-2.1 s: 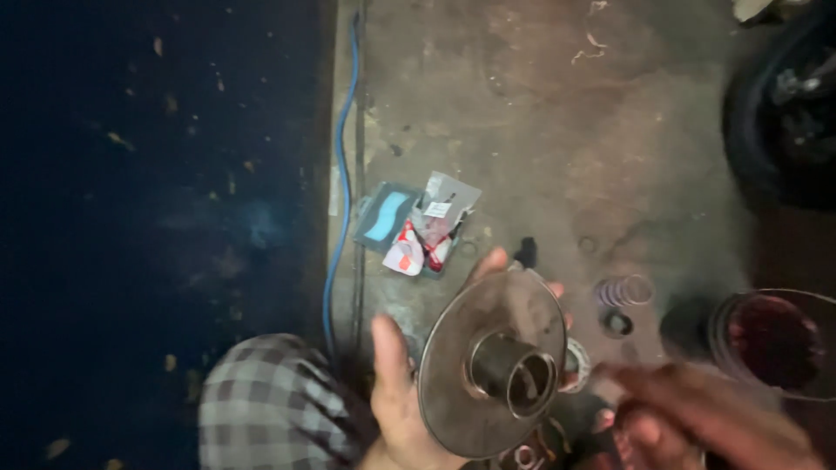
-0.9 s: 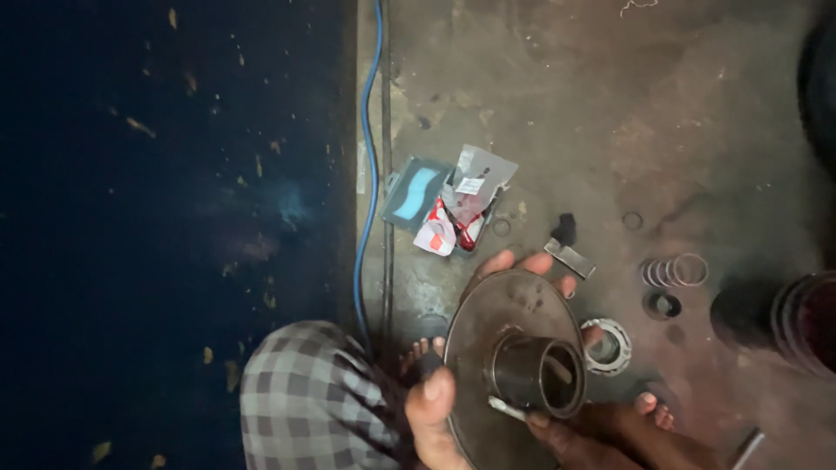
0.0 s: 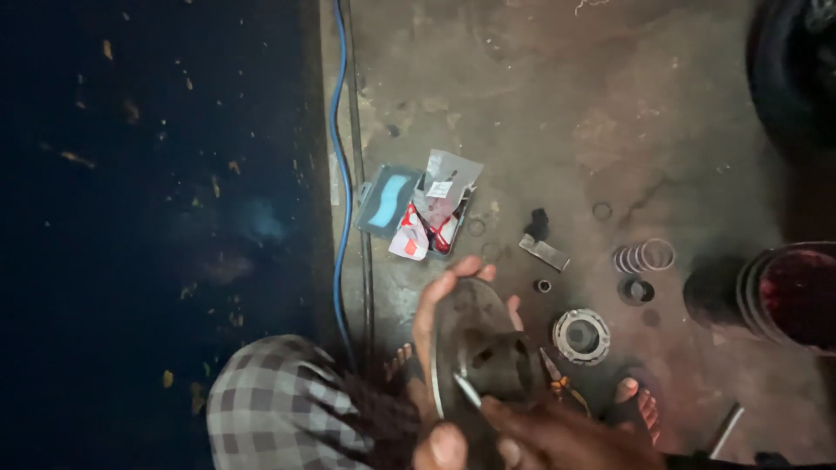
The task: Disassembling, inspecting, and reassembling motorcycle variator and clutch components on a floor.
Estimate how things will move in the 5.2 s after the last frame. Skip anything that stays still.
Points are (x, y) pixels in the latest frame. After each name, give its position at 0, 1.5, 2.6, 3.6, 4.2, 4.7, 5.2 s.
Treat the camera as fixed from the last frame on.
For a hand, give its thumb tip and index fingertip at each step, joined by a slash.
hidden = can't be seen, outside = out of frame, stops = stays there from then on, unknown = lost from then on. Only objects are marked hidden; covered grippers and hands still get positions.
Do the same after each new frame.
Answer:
steel pulley half with hub: (481, 363) (401, 322) (527, 370) (556, 360) (612, 386) (594, 361) (328, 276)
thin metal pick tool: (469, 392) (544, 394) hidden (549, 420) stops
black rag: hidden hidden (477, 381) (768, 344) (792, 406) hidden (524, 443)
left hand: (479, 329)/(445, 285) (300, 306)/(362, 220) (536, 307)/(543, 265) (561, 353)/(562, 258) (642, 442)/(625, 301) (591, 389)/(596, 283) (314, 313)/(294, 171)
right hand: (520, 441)/(496, 407) (561, 401)/(557, 391) (525, 368)/(534, 325) (702, 308)/(717, 272) (598, 356)/(567, 344) (623, 410)/(610, 330) (553, 416)/(550, 395)

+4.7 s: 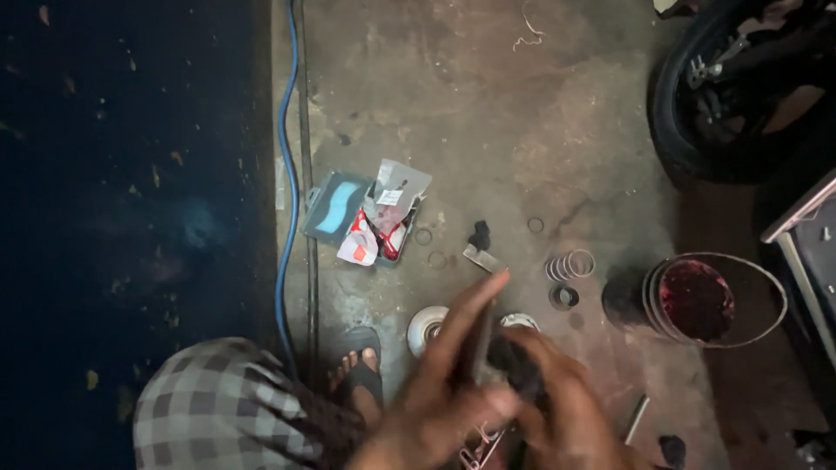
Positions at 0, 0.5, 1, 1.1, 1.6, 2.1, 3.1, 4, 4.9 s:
steel pulley half with hub: (483, 350) (226, 255) (190, 287) (194, 278) (217, 258) (254, 280) (251, 272) (284, 268) (280, 274)
black rag: (516, 368) (416, 422) (305, 412) (305, 412) hidden hidden hidden hidden hidden
clear plastic parts bag with label: (395, 201) (395, 201) (395, 201) (395, 201) (417, 185) (473, 232) (444, 222) stops
red and white packet: (359, 239) (359, 239) (359, 239) (359, 239) (359, 239) (359, 239) (404, 231) (401, 292) (401, 292)
left hand: (477, 372)/(491, 283) (206, 285)/(198, 152) (119, 243)/(166, 178) (122, 235)/(172, 181) (169, 210)/(205, 169) (234, 239)/(227, 196) (243, 235)/(230, 183) (303, 265)/(251, 196) (235, 231)/(266, 191)
right hand: (511, 397)/(502, 325) (460, 414)/(458, 395) (420, 233)/(423, 242) (416, 219)/(423, 231) (450, 209)/(448, 207) (495, 253)/(495, 253) (463, 238)/(456, 237) (420, 237)/(410, 228) (461, 208)/(456, 205)

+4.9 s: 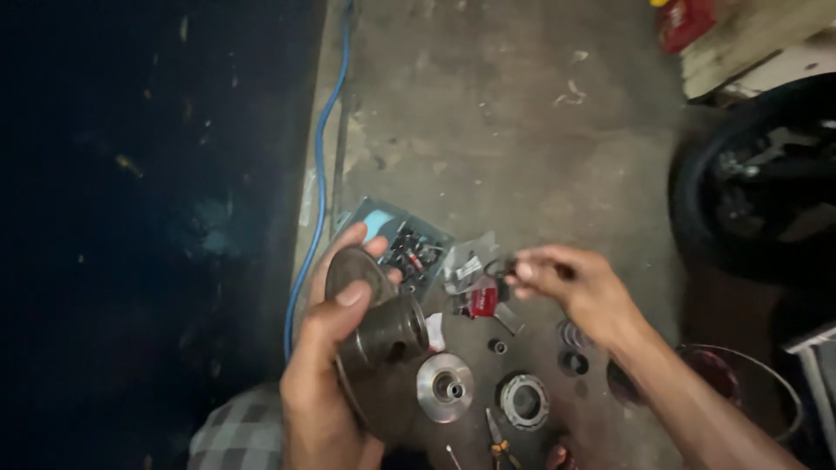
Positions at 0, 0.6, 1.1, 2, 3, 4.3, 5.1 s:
steel pulley half with hub: (375, 337) (549, 446) (552, 458) (542, 456) (567, 422) (597, 409) (583, 403)
black rubber oil seal: (500, 269) (594, 456) (566, 460) (560, 464) (595, 451) (607, 457) hidden
left hand: (348, 291)/(360, 234) (503, 384)/(554, 340) (497, 389)/(576, 363) (490, 416)/(545, 348) (560, 421)/(546, 341) outside/(559, 365) (595, 469)/(540, 377)
right hand: (526, 269)/(517, 261) outside/(623, 469) outside/(609, 455) outside/(586, 452) (619, 440)/(606, 403) outside/(655, 387) (643, 406)/(641, 376)

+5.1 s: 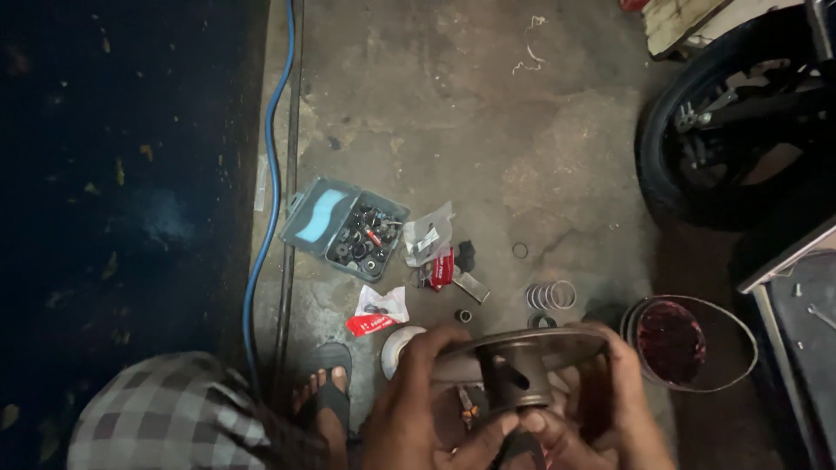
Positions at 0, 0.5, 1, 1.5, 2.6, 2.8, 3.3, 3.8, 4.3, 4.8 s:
steel pulley half with hub: (516, 360) (536, 364) (521, 353) (514, 348) (516, 344) (505, 337) (492, 383) (492, 372) (486, 358) (442, 312)
black rubber oil seal: hidden hidden hidden hidden hidden hidden (519, 368) (504, 398) (494, 364) (484, 327)
left hand: (509, 417)/(458, 333) (514, 421)/(465, 332) (495, 402)/(442, 323) (492, 395)/(429, 323) (492, 396)/(447, 316) (480, 391)/(433, 306) (475, 367)/(458, 309) (485, 392)/(458, 323) (480, 393)/(442, 310) (439, 353)/(373, 232)
right hand: (582, 360)/(584, 333) (547, 403)/(621, 304) (531, 394)/(597, 304) (523, 386)/(593, 305) (528, 377)/(587, 295) (522, 371)/(572, 290) (558, 362)/(529, 347) (528, 382)/(528, 322) (500, 394)/(513, 307) (524, 324)/(512, 302)

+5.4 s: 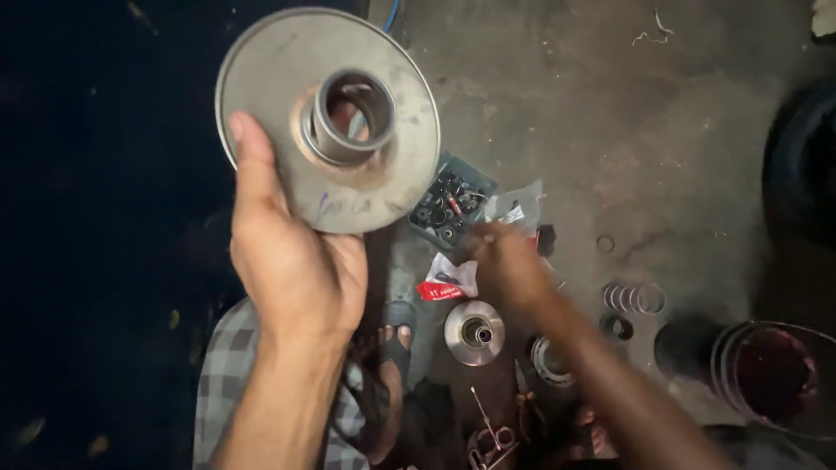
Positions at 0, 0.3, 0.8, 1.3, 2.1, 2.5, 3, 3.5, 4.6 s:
steel pulley half with hub: (329, 120) (352, 124) (366, 125) (388, 139) (417, 135) (426, 137) (442, 146) (445, 160) (588, 287)
red and white packet: (448, 278) (448, 278) (444, 290) stops
black rubber oil seal: (355, 110) (378, 112) (401, 104) (434, 129) (453, 134) (466, 134) (481, 143) (486, 158) hidden
thin black O-ring: hidden hidden hidden hidden hidden hidden hidden (493, 229) (687, 250)
thin black O-ring: hidden hidden hidden hidden hidden hidden hidden (493, 229) (687, 250)
left hand: (233, 127)/(296, 81) (257, 127)/(313, 84) (267, 122)/(325, 72) (307, 130)/(381, 99) (400, 128)/(416, 118) (412, 128)/(432, 117) (428, 130)/(454, 123) (447, 144)/(434, 113) (635, 344)/(615, 281)
right hand: (476, 242)/(473, 234) (433, 281)/(428, 264) (422, 334)/(422, 318) (452, 301)/(448, 298) (468, 211)/(465, 196) (478, 226)/(471, 216) (491, 245)/(485, 245) (508, 221)/(499, 224) (733, 223)/(691, 229)

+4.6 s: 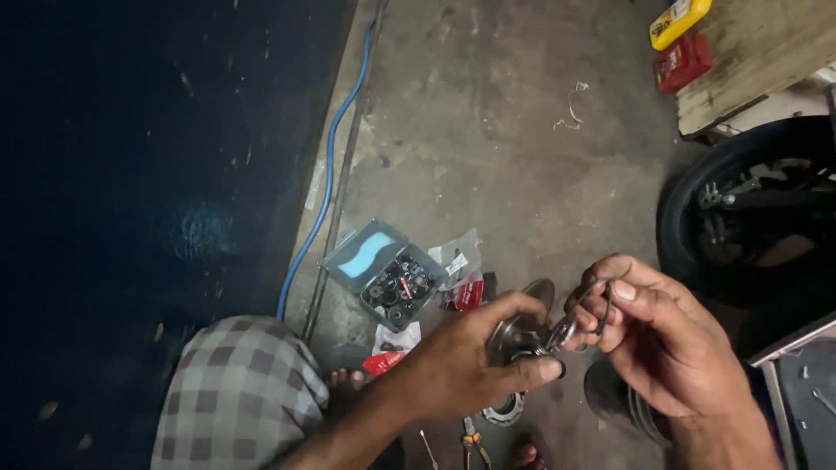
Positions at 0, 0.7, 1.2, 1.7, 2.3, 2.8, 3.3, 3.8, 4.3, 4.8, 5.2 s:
steel pulley half with hub: (522, 333) (499, 301) (491, 282) (378, 219) (433, 253) (495, 336) (512, 356) (516, 353) (506, 346) (518, 351) (521, 357)
black rubber oil seal: hidden hidden hidden hidden (460, 251) (525, 348) (544, 376) (540, 372) (535, 369) hidden hidden
thin black O-ring: (594, 304) (529, 309) (541, 272) (534, 276) (560, 282) (572, 367) (564, 388) (548, 389) (551, 378) stops
thin black O-ring: (594, 304) (529, 309) (541, 272) (534, 276) (559, 275) hidden hidden hidden (647, 340) (596, 324) (604, 321)
small silver metal hook: (560, 334) (533, 310) (516, 295) (518, 284) (461, 288) (417, 290) stops
left hand: (557, 378)/(544, 329) (515, 328)/(506, 303) (511, 314)/(498, 307) (394, 213)/(361, 159) (427, 247)/(420, 205) (498, 350)/(494, 296) (521, 385)/(509, 319) (533, 382)/(520, 317) (522, 363)/(508, 306) (536, 378)/(519, 313) (542, 388)/(527, 318)
right hand: (623, 284)/(597, 287) (555, 293)/(531, 286) (536, 307)/(528, 282) (526, 295)/(529, 295) (577, 294)/(572, 266) (597, 375)/(574, 359) (570, 373)/(560, 346) (555, 379)/(548, 344) (653, 339)/(656, 318) (567, 367)/(563, 322) (565, 372)/(566, 315)

